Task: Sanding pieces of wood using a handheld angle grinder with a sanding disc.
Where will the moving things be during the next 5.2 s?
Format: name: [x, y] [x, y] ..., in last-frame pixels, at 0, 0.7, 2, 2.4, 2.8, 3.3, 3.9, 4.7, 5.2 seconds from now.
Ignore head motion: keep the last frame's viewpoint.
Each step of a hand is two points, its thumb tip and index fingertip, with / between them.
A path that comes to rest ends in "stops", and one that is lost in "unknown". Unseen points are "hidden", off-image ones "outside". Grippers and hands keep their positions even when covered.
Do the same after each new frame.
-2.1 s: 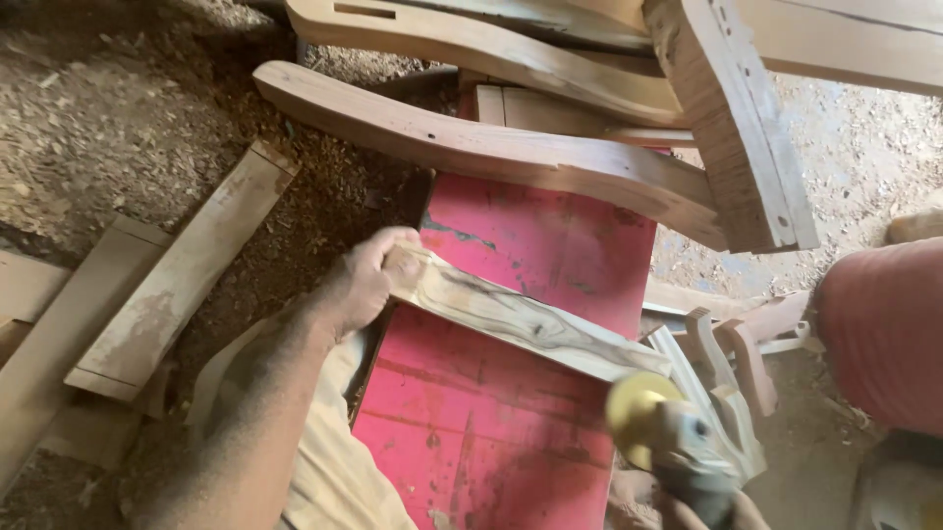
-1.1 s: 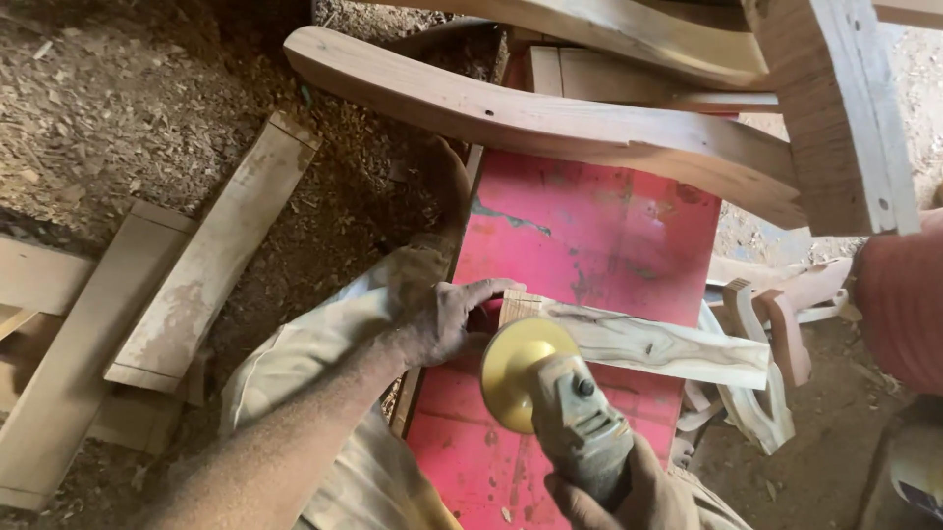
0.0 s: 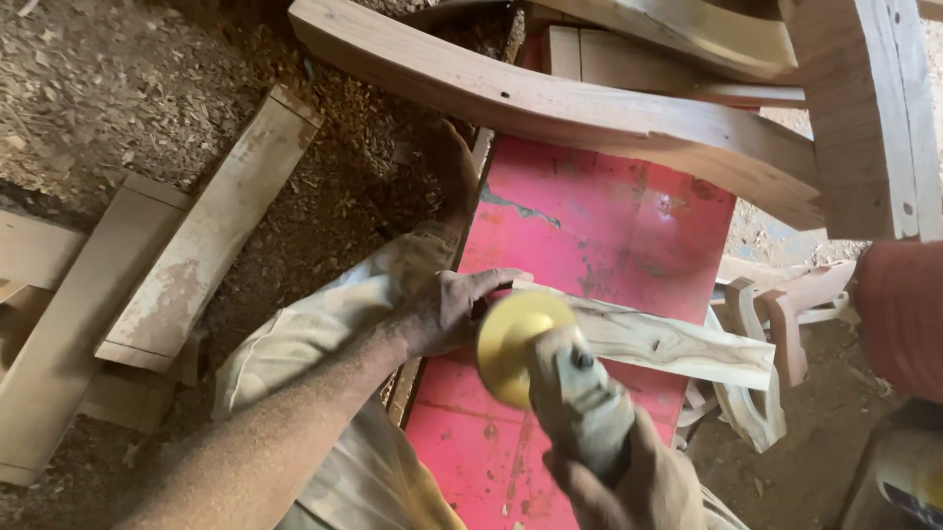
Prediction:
short curved wooden piece: [641, 337] [648, 337] [636, 335] [638, 337] [632, 340] [642, 359] [577, 344] [574, 338] [566, 337]
angle grinder with sanding disc: [575, 397] [581, 426] [571, 405] [568, 445] [679, 481] outside outside [650, 423] [638, 419]
left hand: [514, 326]/[525, 274] [518, 334]/[527, 271] [507, 329]/[519, 271] [510, 330]/[521, 272] [513, 349]/[527, 285] [523, 287]/[497, 257] [529, 352]/[517, 308] [456, 367]/[495, 290] [457, 363]/[491, 288]
right hand: [553, 457]/[608, 399] [566, 488]/[607, 417] [544, 462]/[604, 390] [551, 509]/[598, 437] outside/[691, 493] outside outside [642, 464]/[671, 444] [637, 462]/[670, 437]

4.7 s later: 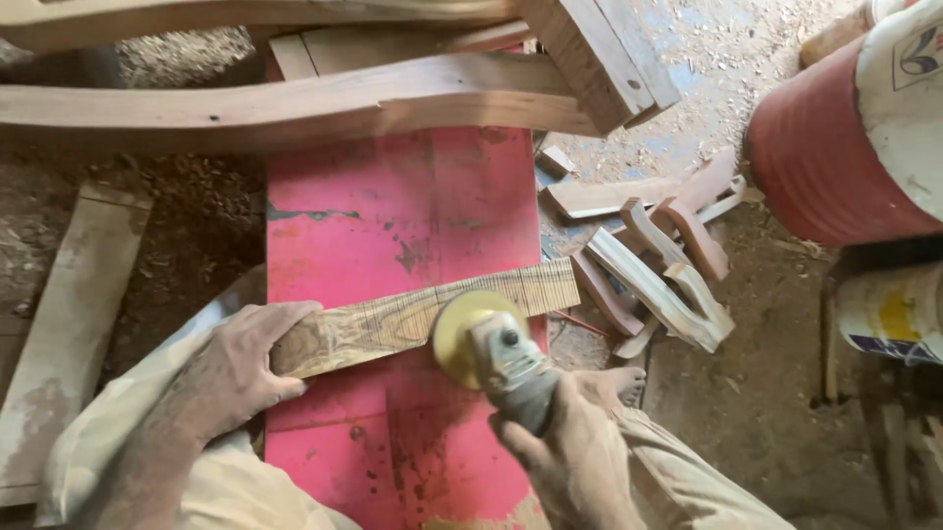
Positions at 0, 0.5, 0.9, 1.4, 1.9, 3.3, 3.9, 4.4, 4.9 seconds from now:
angle grinder with sanding disc: [511, 374] [502, 374] [580, 343] [581, 368] [513, 330] [527, 338] [510, 359] [445, 356] [429, 344]
left hand: [301, 386]/[317, 299] [303, 382]/[317, 297] [302, 383]/[316, 297] [301, 380]/[313, 293] [298, 377]/[297, 301] [269, 377]/[284, 300] stops
right hand: [504, 418]/[543, 387] [504, 418]/[542, 380] [568, 380]/[616, 367] [567, 404]/[604, 394] [495, 377]/[542, 351] [502, 381]/[560, 360] [485, 407]/[537, 369] [427, 408]/[477, 369] [420, 394]/[474, 356]

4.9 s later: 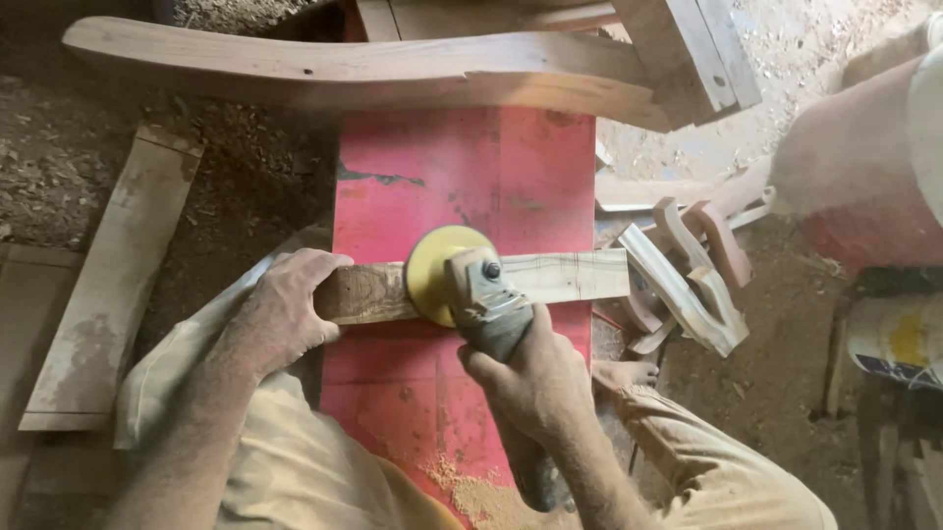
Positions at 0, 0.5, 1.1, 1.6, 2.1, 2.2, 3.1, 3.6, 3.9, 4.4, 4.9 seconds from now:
angle grinder with sanding disc: [488, 309] [524, 310] [528, 304] [587, 294] [618, 304] [553, 298] [799, 393] [678, 365] [597, 360] [635, 347] [653, 327]
left hand: [333, 329]/[347, 260] [336, 329]/[351, 261] [333, 331]/[349, 258] [329, 328]/[346, 256] [336, 322]/[352, 251] [337, 320]/[351, 249] [629, 354]/[635, 263] [372, 324]/[378, 237] [349, 320]/[362, 247] stops
right hand: [479, 355]/[529, 325] [505, 352]/[559, 326] [514, 345]/[567, 318] [559, 332]/[615, 316] [588, 345]/[643, 327] [540, 344]/[597, 320] [773, 409]/[778, 401] [659, 395]/[696, 384] [576, 397]/[620, 374] [586, 385]/[632, 356] [632, 363]/[674, 358]

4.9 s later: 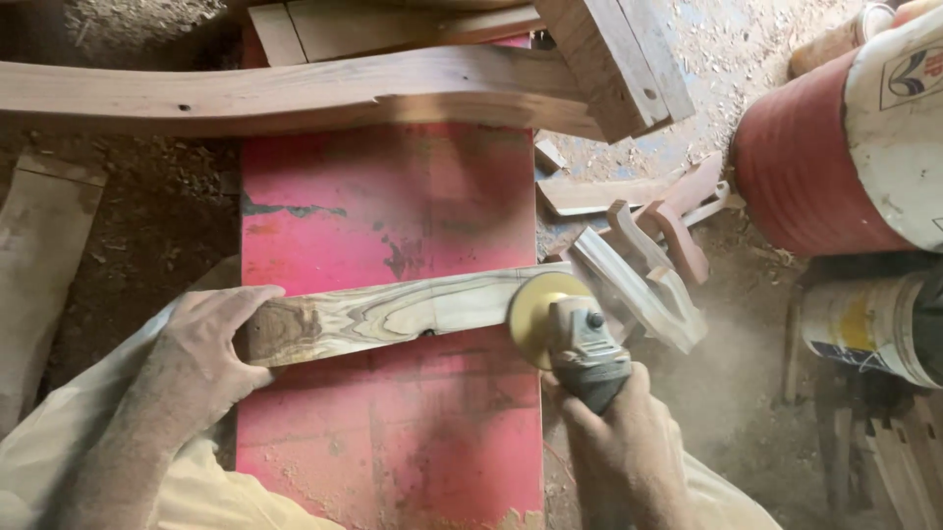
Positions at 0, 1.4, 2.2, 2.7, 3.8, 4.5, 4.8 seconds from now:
angle grinder with sanding disc: [586, 358] [533, 385] [568, 391] [572, 364] [654, 412] [442, 422] [524, 401]
left hand: [264, 374]/[274, 288] [263, 372]/[275, 283] [260, 376]/[274, 289] [261, 373]/[272, 289] [380, 390]/[368, 286] [253, 374]/[248, 295] [254, 379]/[251, 300]
right hand: [564, 399]/[610, 389] [518, 431]/[573, 400] [539, 430]/[583, 407] [541, 404]/[600, 385] [633, 449]/[650, 418] [411, 476]/[464, 422] [488, 441]/[541, 414]

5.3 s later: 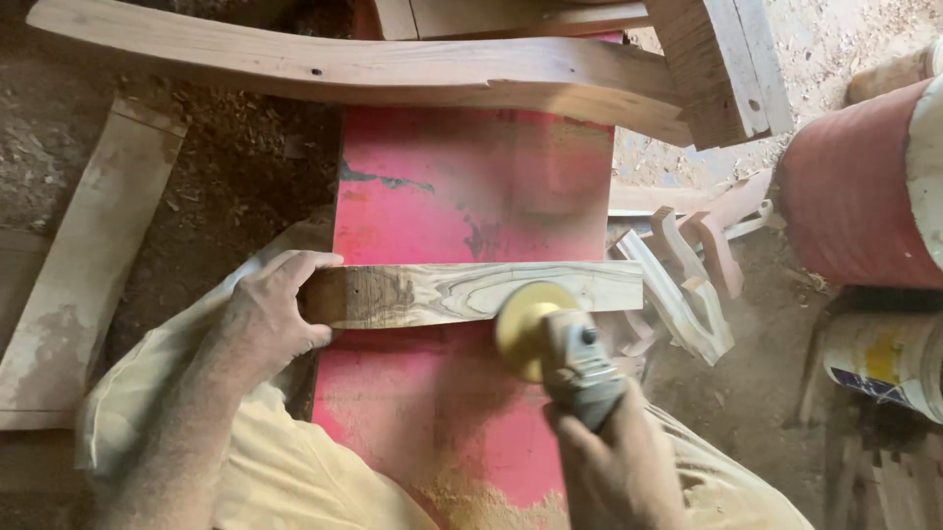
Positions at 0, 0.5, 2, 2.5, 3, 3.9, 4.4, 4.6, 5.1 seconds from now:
short curved wooden piece: [471, 291] [472, 283] [461, 288] [463, 290] [456, 281] [479, 278] [495, 283] [484, 282] [480, 286]
angle grinder with sanding disc: [581, 372] [502, 357] [624, 347] [552, 383] [463, 393] [725, 427] [667, 373] [564, 363] [591, 348]
left hand: [327, 330]/[337, 257] [331, 323]/[330, 250] [318, 329]/[326, 255] [317, 330]/[325, 257] [310, 331]/[319, 254] [629, 370]/[627, 285] [361, 326]/[374, 242] [352, 323]/[360, 247] [345, 323]/[356, 249]
right hand: [553, 409]/[593, 385] [479, 406]/[521, 376] [590, 380]/[632, 371] [530, 428]/[574, 393] [459, 445]/[511, 412] [712, 441]/[684, 434] [638, 406]/[682, 407] [557, 401]/[603, 386] [576, 380]/[622, 369]

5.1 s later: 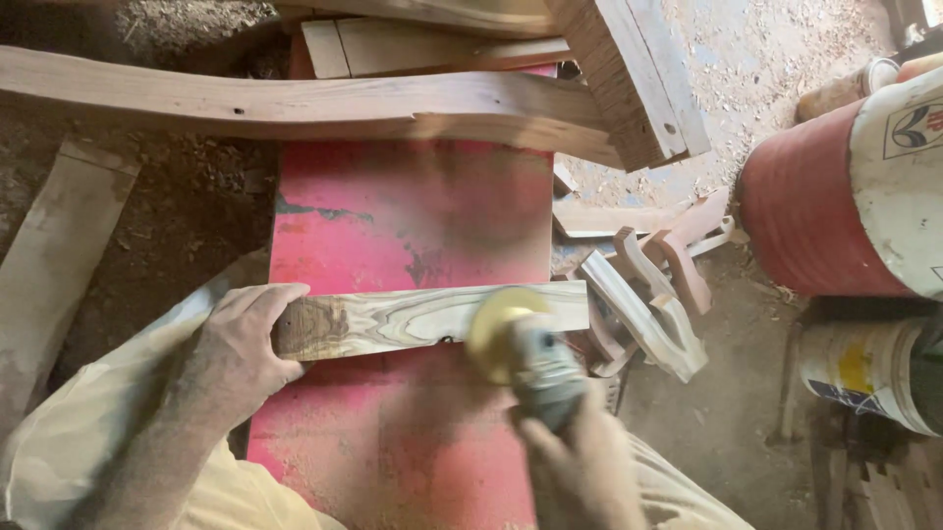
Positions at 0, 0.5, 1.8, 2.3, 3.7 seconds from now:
short curved wooden piece: [432, 317] [441, 317] [447, 311] [464, 319] [507, 341]
angle grinder with sanding disc: [542, 374] [696, 378] [457, 411] [744, 438] [725, 515]
left hand: [295, 360]/[301, 287] [329, 367]/[324, 280] [287, 358]/[284, 280] [419, 368]/[450, 294] [520, 373]/[561, 307]
right hand: [525, 408]/[575, 394] [660, 404]/[686, 394] [448, 472]/[495, 419] [721, 463]/[715, 438] outside/[698, 511]

